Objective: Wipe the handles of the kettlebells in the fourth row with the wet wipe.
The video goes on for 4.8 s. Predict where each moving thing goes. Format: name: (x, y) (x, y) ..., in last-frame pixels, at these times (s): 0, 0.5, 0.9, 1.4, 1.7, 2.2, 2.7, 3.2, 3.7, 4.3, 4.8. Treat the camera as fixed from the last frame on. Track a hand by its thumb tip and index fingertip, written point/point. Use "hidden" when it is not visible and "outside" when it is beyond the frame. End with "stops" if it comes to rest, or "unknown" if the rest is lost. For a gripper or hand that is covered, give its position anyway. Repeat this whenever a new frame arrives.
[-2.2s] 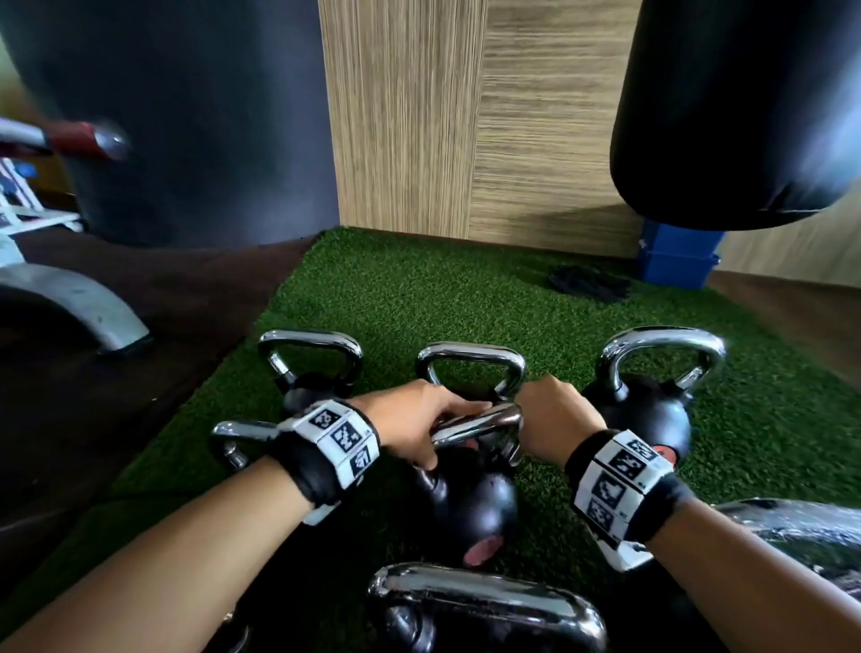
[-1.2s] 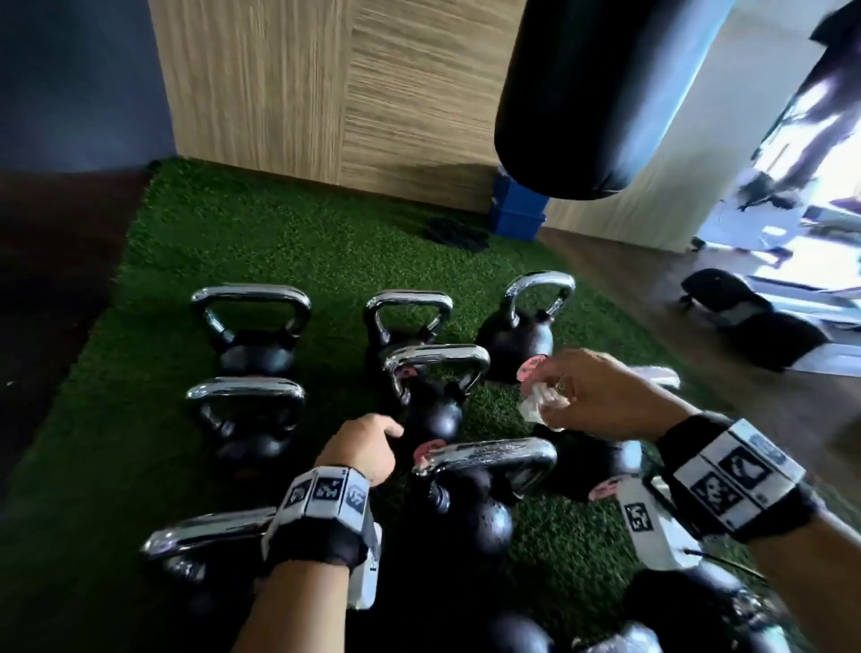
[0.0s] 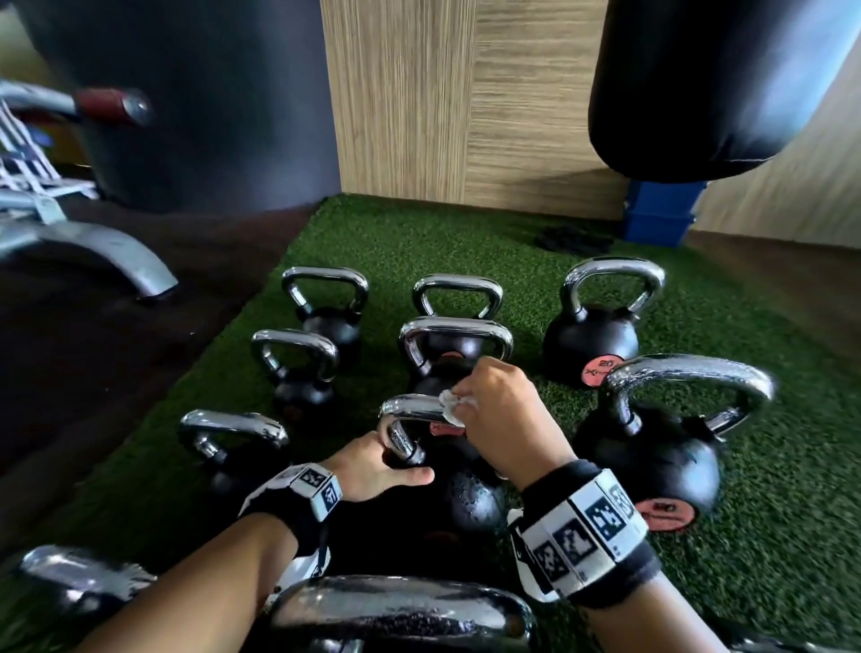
white wet wipe: (453, 405) (523, 420) (539, 447) (519, 483) (534, 431) (469, 361) (440, 392) (430, 406) (398, 400) (381, 450) (398, 436)
left hand: (432, 474)/(418, 443) (431, 471)/(432, 431) (432, 470)/(434, 428) (438, 473)/(438, 439) (372, 404)/(388, 386) (448, 365)/(465, 351) (433, 400)/(442, 380) (431, 410)/(443, 395) (395, 409)/(406, 386) (387, 454)/(392, 434) (409, 426)/(407, 430)
right hand: (457, 401)/(456, 406) (527, 419)/(524, 417) (542, 452)/(533, 450) (519, 481)/(516, 488) (539, 443)/(555, 427) (473, 373)/(508, 362) (528, 453)/(539, 402) (474, 472)/(487, 460) (475, 475)/(486, 461) (476, 474)/(487, 462) (482, 520)/(494, 498)

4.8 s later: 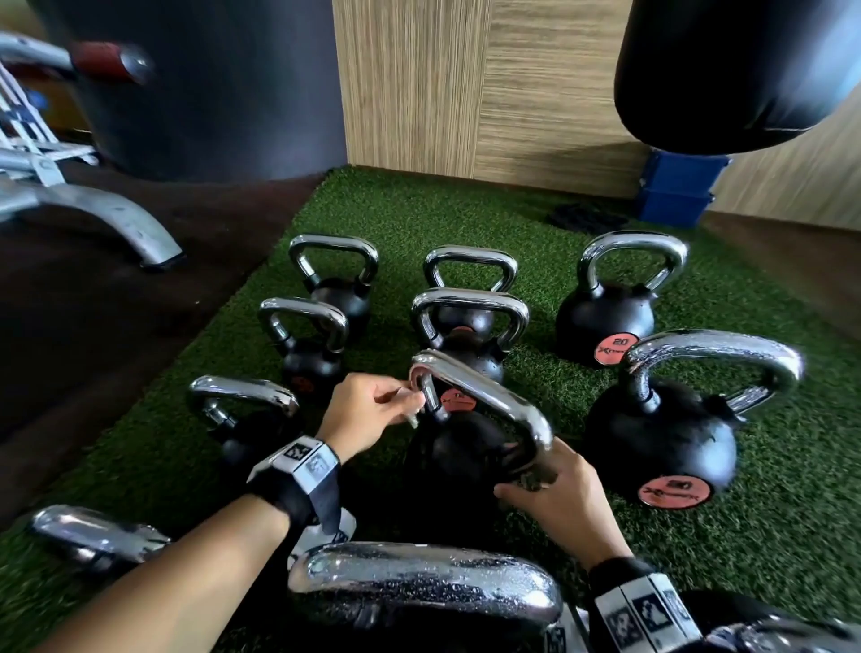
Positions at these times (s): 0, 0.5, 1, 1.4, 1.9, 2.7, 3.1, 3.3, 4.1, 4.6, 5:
white wet wipe: (410, 408) (430, 392) (451, 375) (469, 361) (457, 395) (429, 484) (439, 359) (459, 348) (500, 399) (507, 367) (498, 353)
left hand: (422, 398)/(419, 403) (462, 384)/(468, 402) (477, 364)/(483, 356) (466, 358)/(474, 344) (454, 392)/(454, 385) (438, 484)/(430, 469) (435, 367)/(429, 347) (456, 346)/(460, 327) (460, 524)/(492, 406) (468, 517)/(487, 417) (465, 503)/(483, 435)
right hand: (496, 493)/(509, 472) (478, 441)/(491, 403) (456, 443)/(482, 410) (459, 443)/(488, 408) (459, 444)/(485, 410) (456, 447)/(481, 414) (482, 372)/(483, 347) (469, 365)/(473, 331) (492, 394)/(501, 388) (505, 365)/(513, 350) (500, 370)/(502, 350)

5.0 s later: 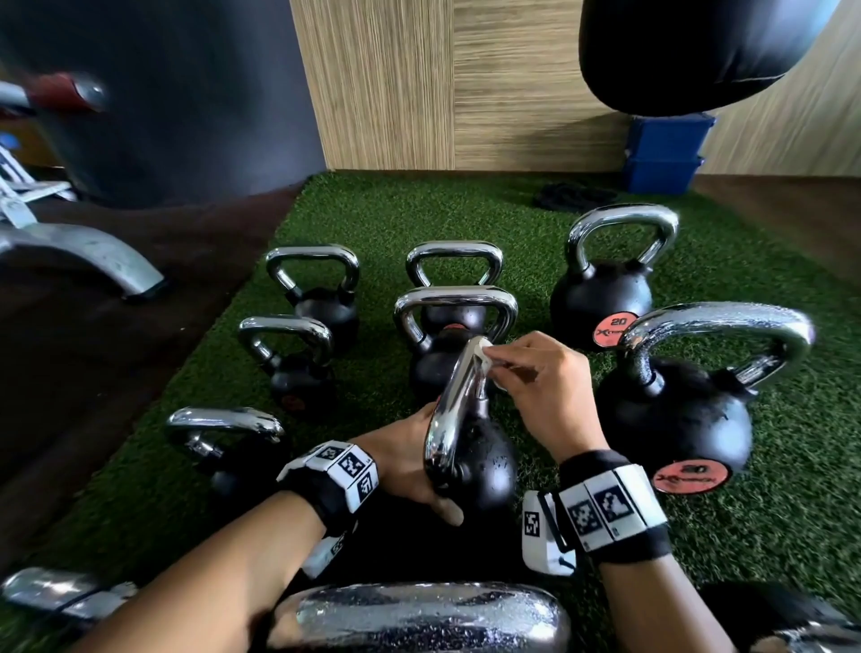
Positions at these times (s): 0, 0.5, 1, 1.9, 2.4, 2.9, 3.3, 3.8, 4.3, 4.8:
white wet wipe: (484, 353) (460, 398) (453, 444) (454, 448) (440, 398) (452, 378) (465, 356) (483, 377) (504, 400) (523, 406)
left hand: (466, 515)/(480, 439) (464, 496)/(476, 444) (459, 487)/(466, 453) (454, 530)/(507, 445) (447, 528)/(481, 453) (448, 529)/(475, 434) (448, 528)/(476, 418) (431, 537)/(463, 405) (436, 464)/(450, 402) (395, 428)/(467, 355)
right hand: (489, 370)/(488, 349) (458, 411)/(468, 393) (449, 463)/(467, 445) (445, 461)/(438, 443) (456, 420)/(441, 404) (462, 394)/(487, 389) (485, 374)/(491, 379) (479, 386)/(496, 384) (493, 376)/(488, 368) (513, 405)/(522, 395)

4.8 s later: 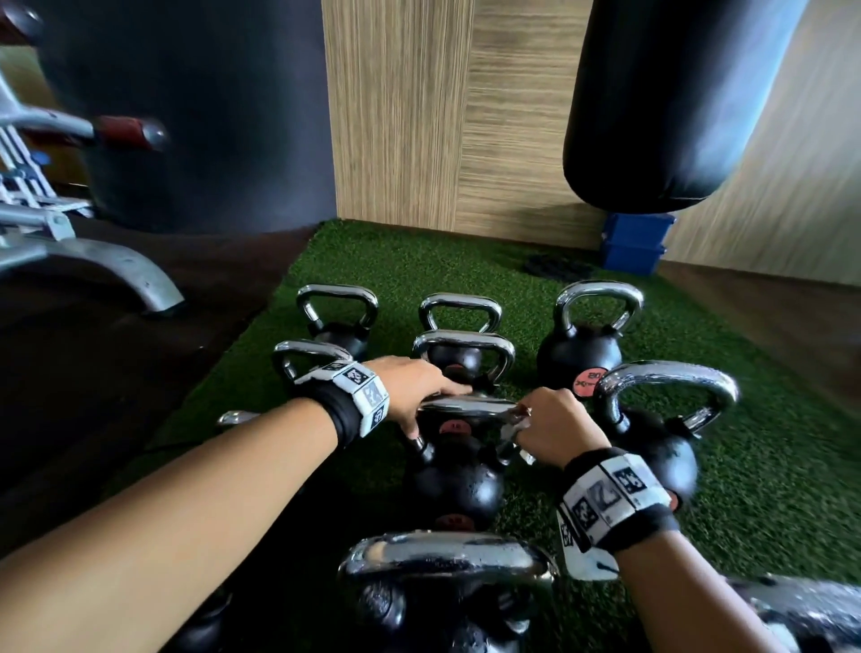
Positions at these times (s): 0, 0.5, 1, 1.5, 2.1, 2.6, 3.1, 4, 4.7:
white wet wipe: (518, 431) (504, 523) (452, 567) (531, 568) (554, 611) outside (454, 642) (374, 553) (337, 606)
black kettlebell with chrome handle: (447, 606) (447, 606) (439, 635) (440, 631) (442, 641) outside outside (443, 625) (437, 628)
left hand: (414, 440)/(476, 385) (317, 609)/(368, 531) (422, 606)/(421, 559) (419, 599)/(419, 555) (419, 614)/(415, 558) (407, 649)/outside (435, 650)/(449, 569) (361, 558)/(367, 521) (350, 624)/(349, 592)
right hand: (510, 428)/(517, 422) (498, 529)/(487, 493) (461, 565)/(435, 544) (551, 574)/(520, 558) (537, 608)/(534, 582) outside (462, 646)/(494, 603) (471, 613)/(479, 581) (468, 613)/(481, 589)

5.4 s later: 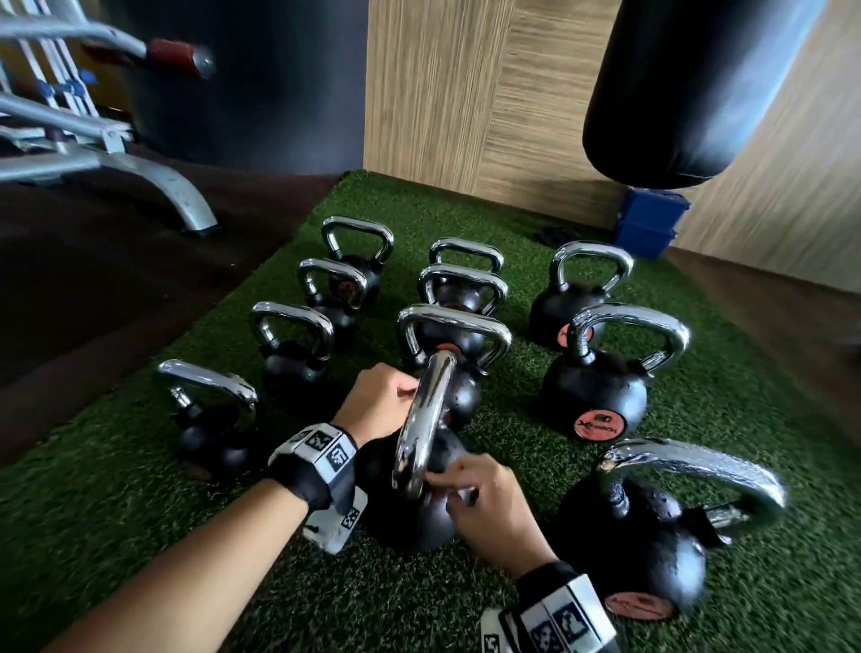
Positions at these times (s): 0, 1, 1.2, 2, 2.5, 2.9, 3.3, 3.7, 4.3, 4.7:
white wet wipe: hidden (434, 359) (425, 369) (394, 478) (387, 406) (419, 365) (476, 385) (452, 398) (445, 348) (410, 363)
black kettlebell with chrome handle: (417, 460) (415, 453) (415, 456) (418, 454) (425, 458) (425, 458) (425, 458) (429, 454) (424, 446) (418, 436)
left hand: (413, 396)/(396, 413) (424, 358)/(434, 346) (423, 369)/(428, 368) (387, 487)/(400, 460) (382, 424)/(392, 389) (406, 390)/(405, 348) (382, 486)/(397, 369) (439, 542)/(427, 413) (441, 513)/(429, 417) (429, 486)/(423, 434)
right hand: (451, 497)/(423, 481) (431, 429)/(443, 413) (432, 429)/(443, 415) (434, 431)/(444, 416) (482, 390)/(478, 381) (420, 384)/(425, 354) (469, 395)/(475, 377) (442, 404)/(446, 391) (459, 381)/(450, 352) (434, 388)/(418, 370)

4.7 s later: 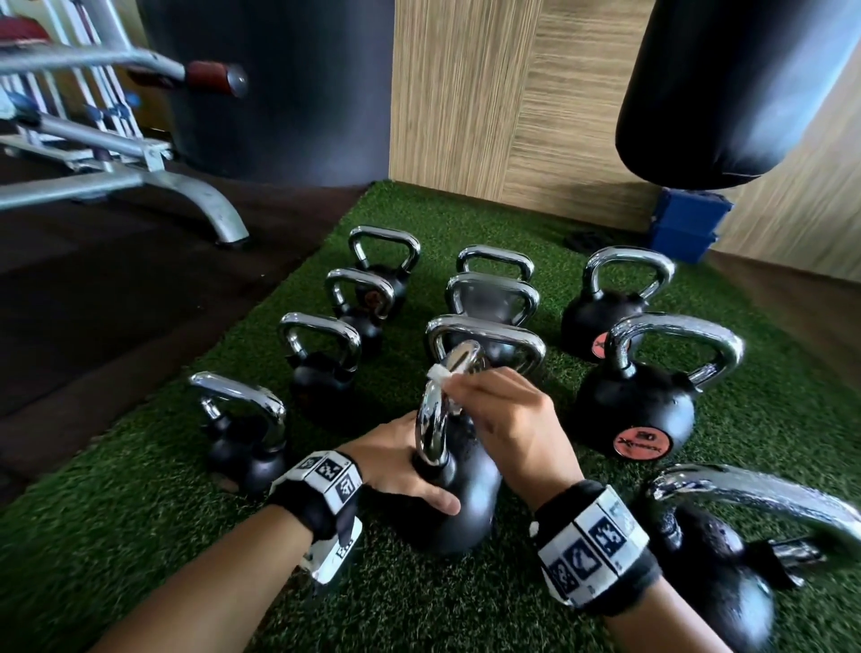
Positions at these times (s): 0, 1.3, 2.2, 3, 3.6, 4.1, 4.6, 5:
white wet wipe: (440, 377) hidden hidden hidden (481, 409) (499, 425) (521, 446) (715, 469)
black kettlebell with chrome handle: (448, 454) (445, 475) (446, 473) (449, 473) (449, 477) (451, 480) (448, 482) (447, 465)
left hand: (460, 507)/(453, 450) (449, 545)/(438, 499) (446, 546)/(464, 450) (450, 546)/(453, 432) (432, 537)/(431, 399) (425, 471)/(467, 384) (399, 431)/(452, 389) (648, 509)/(666, 402)
right hand: (465, 404)/(448, 385) (441, 487)/(427, 485) (438, 438)/(448, 420) (481, 398)/(484, 415) (479, 409)/(489, 414) (499, 399)/(482, 385) (522, 455)/(521, 451) (700, 480)/(720, 468)

